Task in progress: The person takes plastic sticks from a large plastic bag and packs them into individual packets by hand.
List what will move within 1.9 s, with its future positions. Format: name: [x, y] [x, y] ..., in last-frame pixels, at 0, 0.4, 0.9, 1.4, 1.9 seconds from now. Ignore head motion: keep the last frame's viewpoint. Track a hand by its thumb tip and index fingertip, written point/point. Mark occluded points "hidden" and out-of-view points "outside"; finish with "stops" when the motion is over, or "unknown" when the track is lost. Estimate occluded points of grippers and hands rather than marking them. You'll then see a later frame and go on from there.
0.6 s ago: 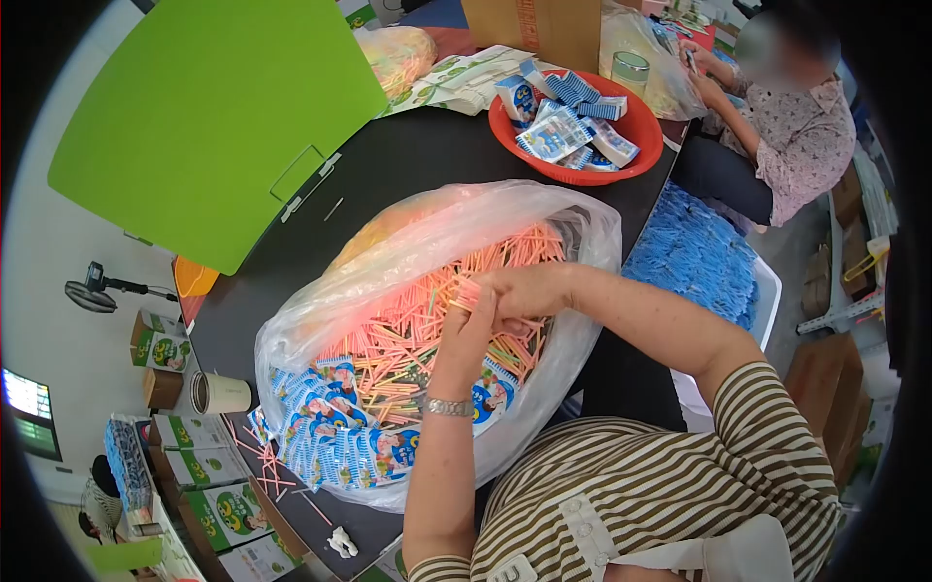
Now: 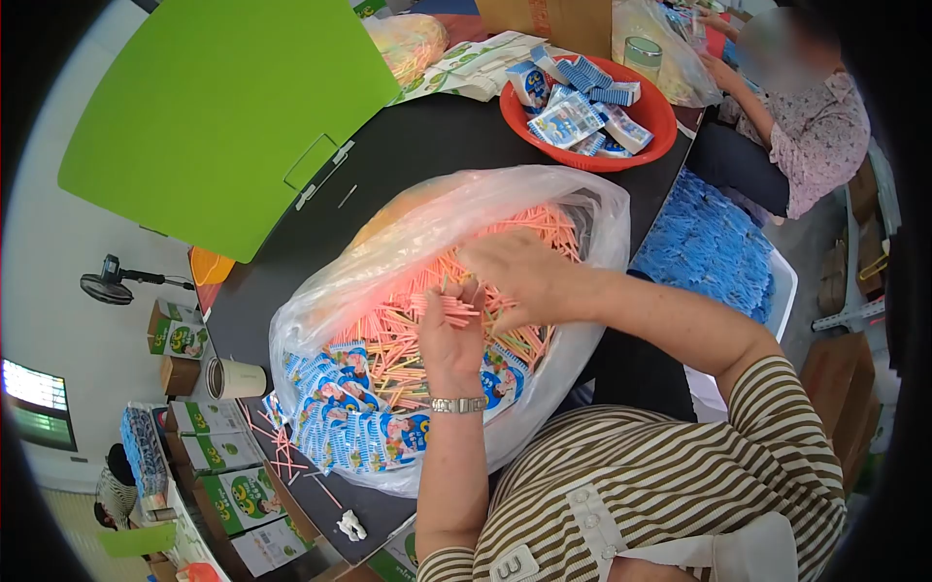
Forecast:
blue and white printed packet: [501, 377] [501, 377] [501, 377] [501, 373] [482, 368]
left hand: [421, 293]/[444, 281] [509, 337]/[512, 328] [488, 368]/[474, 356] [483, 359]/[475, 359] [464, 362]/[453, 349]
right hand: [495, 300]/[464, 253] [478, 348]/[449, 322] [535, 323]/[529, 320] [515, 361]/[513, 359] [518, 324]/[508, 317]

